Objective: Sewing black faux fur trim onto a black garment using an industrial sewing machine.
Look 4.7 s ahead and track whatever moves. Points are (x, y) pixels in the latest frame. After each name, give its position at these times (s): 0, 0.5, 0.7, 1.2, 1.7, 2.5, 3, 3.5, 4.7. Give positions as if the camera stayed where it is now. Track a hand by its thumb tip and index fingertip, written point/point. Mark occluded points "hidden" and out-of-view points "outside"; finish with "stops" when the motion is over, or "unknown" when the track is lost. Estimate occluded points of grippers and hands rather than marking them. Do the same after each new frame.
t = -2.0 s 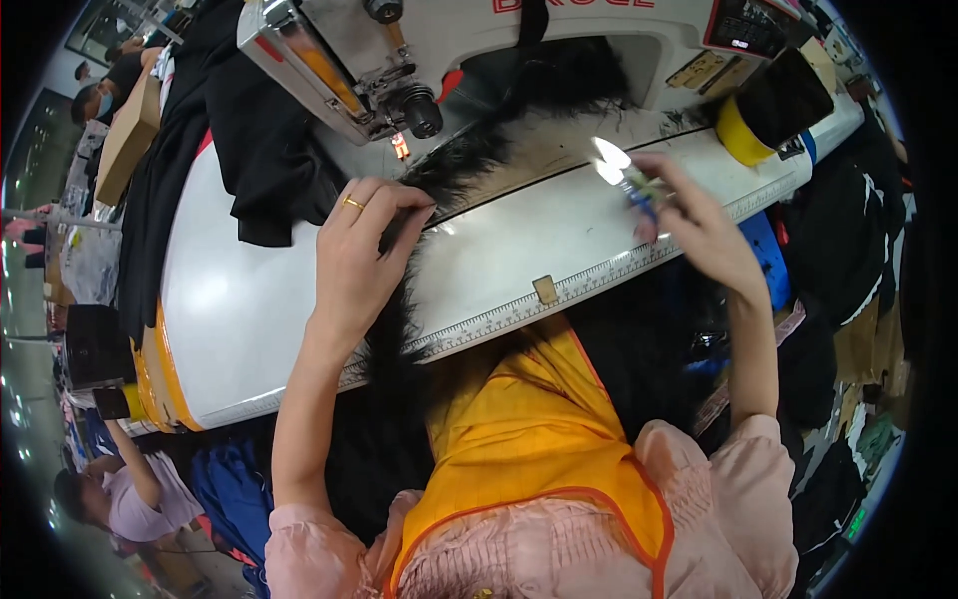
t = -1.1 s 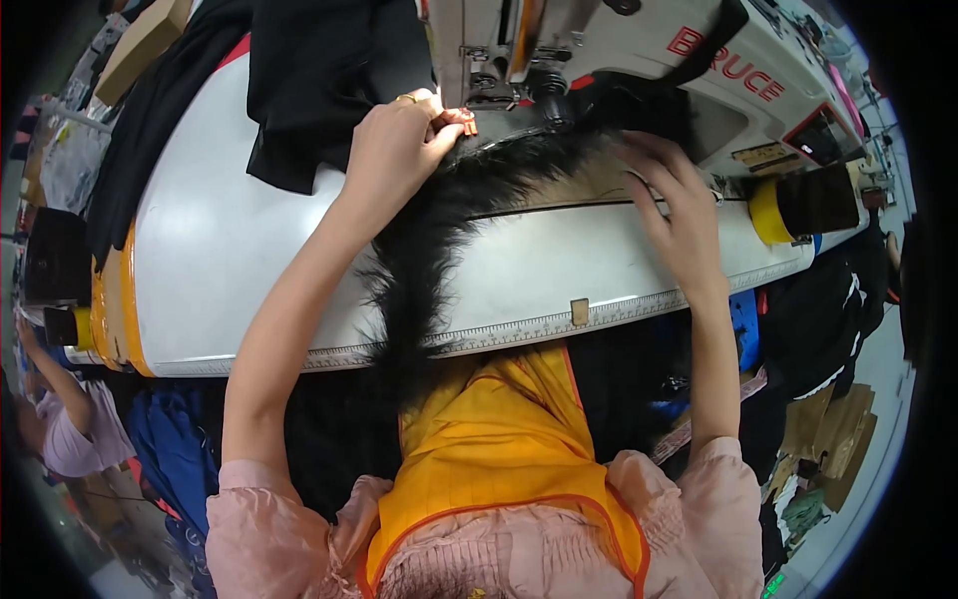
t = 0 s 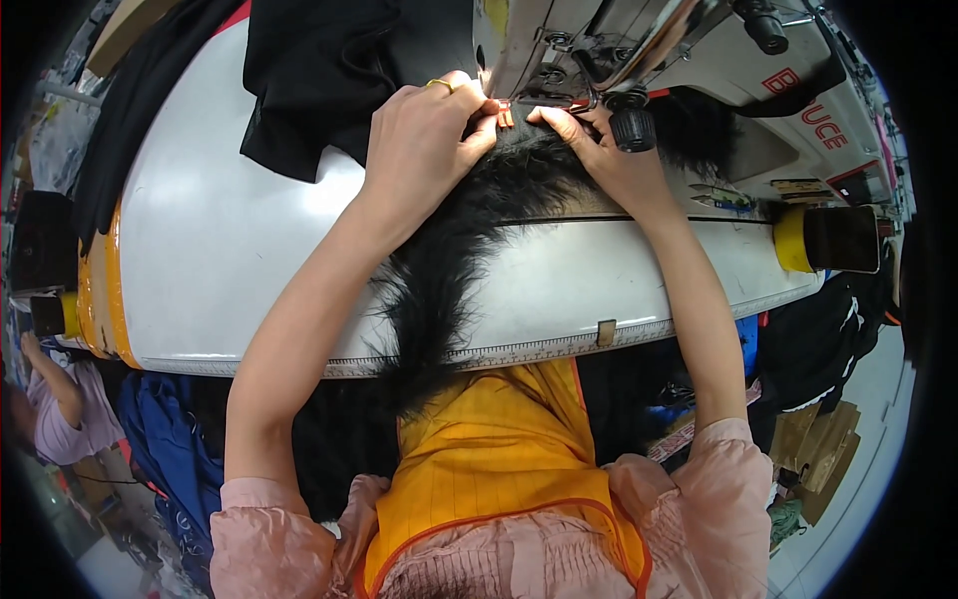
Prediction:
black faux fur trim strip: (464, 217) (464, 220) (464, 220) (466, 220) (461, 229) (461, 240) (450, 228) (450, 215) (441, 258)
black garment: (338, 67) (339, 71) (340, 72) (340, 71) (341, 73) (353, 65) (352, 32) (357, 30) (349, 89)
left hand: (489, 123)/(476, 114) (489, 121)/(484, 114) (492, 125)/(488, 112) (495, 123)/(488, 111) (490, 124)/(478, 113) (458, 192)/(464, 176) (460, 168)/(481, 146) (475, 140)/(481, 124) (447, 201)/(467, 180)
right hand: (551, 123)/(543, 107) (556, 124)/(538, 108) (560, 126)/(535, 108) (562, 129)/(532, 104) (513, 115)/(544, 120) (584, 163)/(546, 143) (611, 155)/(605, 144) (610, 135)/(600, 127) (553, 176)/(510, 153)

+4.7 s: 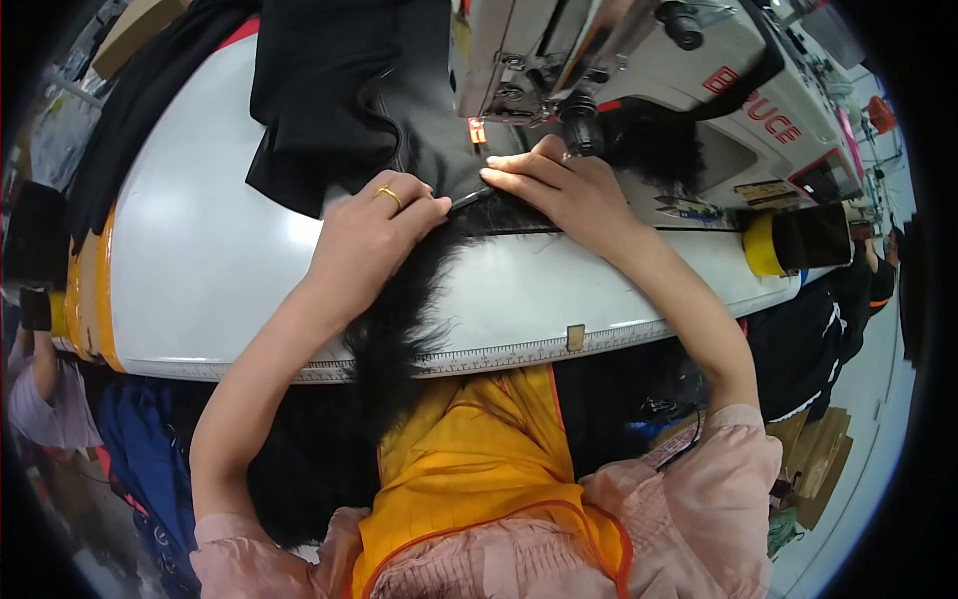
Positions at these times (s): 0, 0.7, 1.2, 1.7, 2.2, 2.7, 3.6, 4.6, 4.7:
black faux fur trim strip: (422, 270) (435, 220) (419, 232) (418, 273) (430, 246) (441, 229) (414, 268) (420, 224) (423, 221)
black garment: (347, 105) (364, 68) (356, 73) (352, 90) (360, 69) (363, 58) (368, 88) (371, 56) (370, 59)
left hand: (429, 215)/(447, 195) (448, 158)/(458, 139) (427, 162)/(440, 150) (419, 198)/(428, 178) (450, 167)/(451, 155) (459, 150)/(457, 134) (426, 196)/(434, 178) (387, 158)/(378, 149) (362, 161)/(353, 152)
right hand: (527, 194)/(487, 173) (565, 146)/(574, 139) (550, 149)/(560, 139) (544, 165)/(508, 149) (586, 146)/(582, 132) (582, 140)/(574, 112) (561, 167)/(531, 152) (581, 144)/(563, 131) (582, 143)/(564, 130)

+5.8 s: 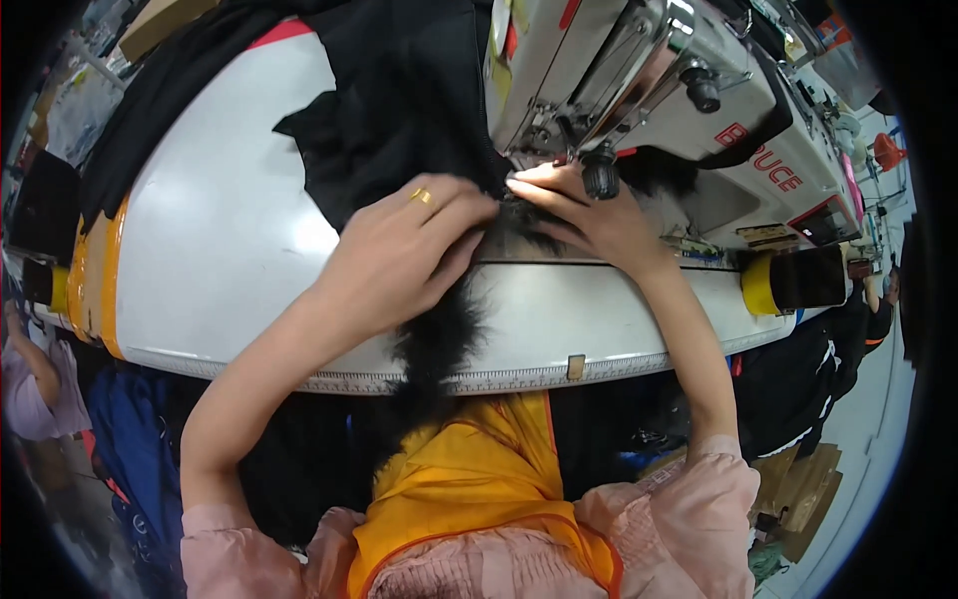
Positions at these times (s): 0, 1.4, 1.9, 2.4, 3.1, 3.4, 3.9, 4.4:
black faux fur trim strip: (446, 307) (442, 239) (447, 244) (445, 261) (437, 257) (438, 260) (434, 256) (438, 284)
black garment: (397, 127) (399, 75) (389, 59) (357, 97) (381, 98) stops
left hand: (473, 239)/(486, 211) (465, 190)/(454, 175) (359, 83)/(316, 52) (462, 192)/(465, 168) (467, 186)/(472, 174) (464, 187)/(472, 175) (464, 183)/(472, 171) (455, 216)/(471, 192)
right hand: (541, 217)/(528, 177) (584, 187)/(576, 175) (569, 180)/(562, 162) (550, 187)/(538, 177) (593, 177)/(585, 170) (600, 182)/(585, 167) (566, 194)/(556, 180) (559, 196)/(574, 191)

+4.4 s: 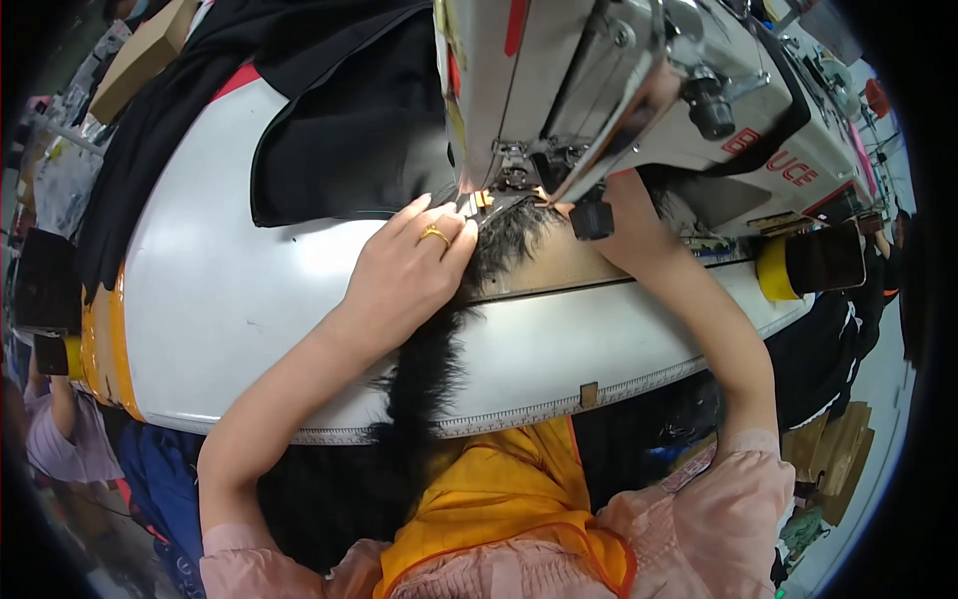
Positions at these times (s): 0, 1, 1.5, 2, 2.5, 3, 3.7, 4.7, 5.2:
black faux fur trim strip: (445, 322) (448, 278) (410, 318) (419, 315) (430, 295) (428, 285) (420, 299) (427, 288) (435, 295)
black garment: (356, 138) (377, 92) (350, 128) (354, 114) (366, 112) (367, 95) (368, 131) (384, 111) (391, 108)
left hand: (452, 252)/(466, 224) (460, 203)/(462, 190) (426, 249)/(451, 233) (434, 242)/(443, 224) (459, 213)/(462, 204) (457, 194)/(454, 187) (441, 230)/(456, 215) (447, 213)/(454, 200) (461, 219)/(457, 211)
right hand: (561, 211)/(576, 202) (590, 183)/(590, 180) (564, 229)/(521, 215) (562, 216)/(518, 202) (592, 209)/(581, 201) (583, 194)/(574, 180) (565, 223)/(531, 204) (592, 198)/(583, 184) (633, 207)/(609, 188)

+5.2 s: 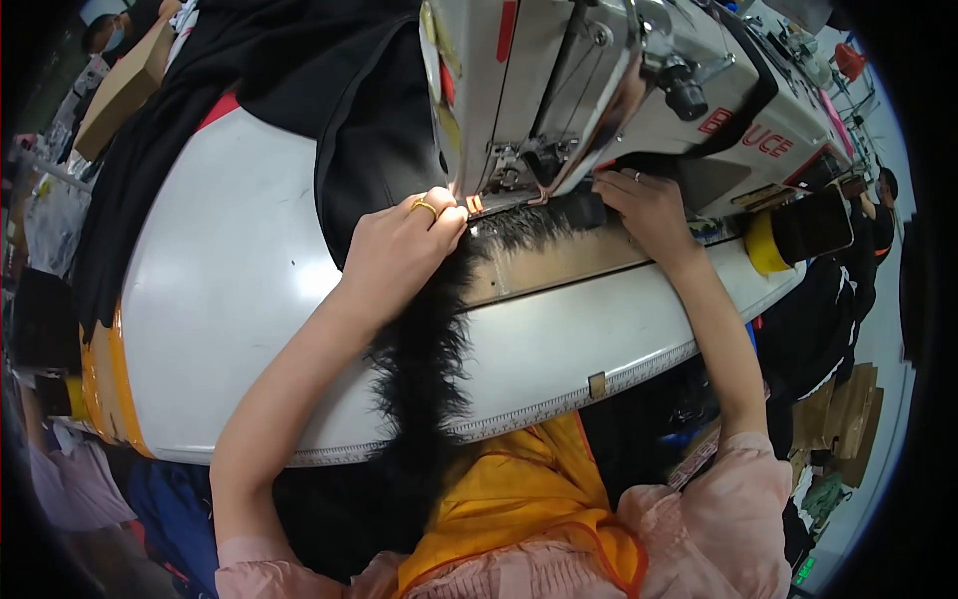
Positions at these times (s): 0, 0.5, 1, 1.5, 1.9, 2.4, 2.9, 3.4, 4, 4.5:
black faux fur trim strip: (434, 307) (438, 292) (422, 296) (441, 303) (439, 302) (427, 312) (434, 328) (439, 308) (424, 295) (433, 268)
black garment: (374, 127) (376, 116) (368, 109) (374, 103) (372, 96) (378, 101) (371, 97) (381, 86) (373, 86) (365, 90)
left hand: (453, 230)/(448, 222) (459, 213)/(444, 208) (433, 227)/(429, 219) (464, 232)/(448, 224) (447, 233)/(444, 213) (432, 252)/(438, 232) (441, 247)/(452, 227) (452, 225)/(453, 213) (439, 245)/(450, 212) (400, 276)/(417, 237)
right hand: (618, 201)/(593, 185) (617, 181)/(590, 165) (620, 183)/(594, 168) (647, 169)/(646, 165) (647, 172)/(620, 145) (547, 212)/(552, 206) (594, 199)/(596, 200) (587, 168)/(582, 164) (570, 207)/(572, 208) (564, 227)/(567, 224)

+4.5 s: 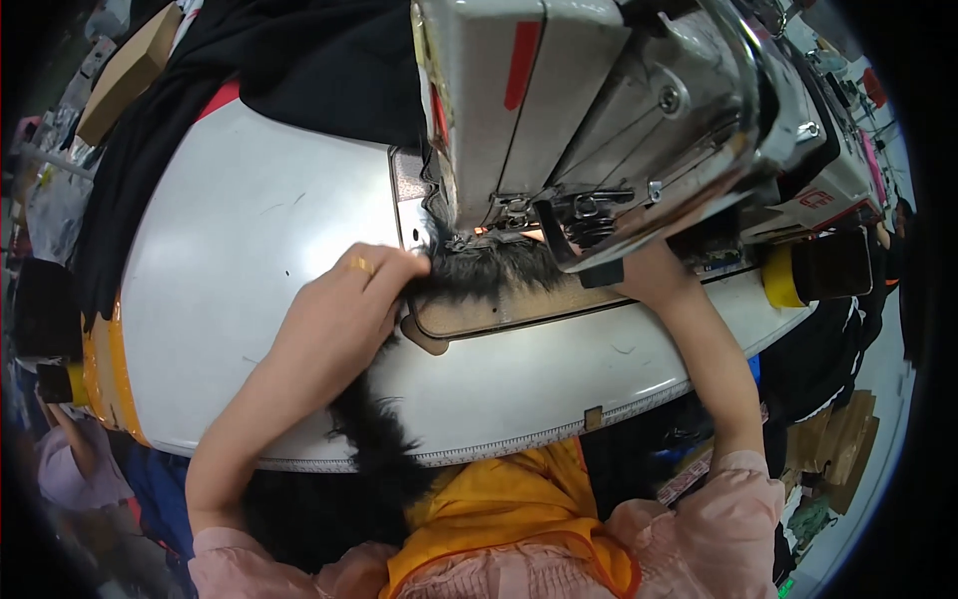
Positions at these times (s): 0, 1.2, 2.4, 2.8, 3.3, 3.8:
black faux fur trim strip: (427, 285) (415, 308) (552, 321) (575, 348) (567, 311) (571, 301)
black garment: (359, 87) (343, 75) (370, 61) (352, 80) (347, 82) (356, 78)
left hand: (391, 293)/(410, 254) (435, 253)/(462, 234) (476, 287)/(484, 256) (446, 298)/(477, 275) (438, 262)/(462, 248) (444, 251)/(466, 238)
right hand: (571, 244)/(575, 241) (578, 217)/(581, 214) (512, 267)/(499, 248) (526, 274)/(503, 247) (519, 247)/(507, 213) (522, 238)/(527, 232)

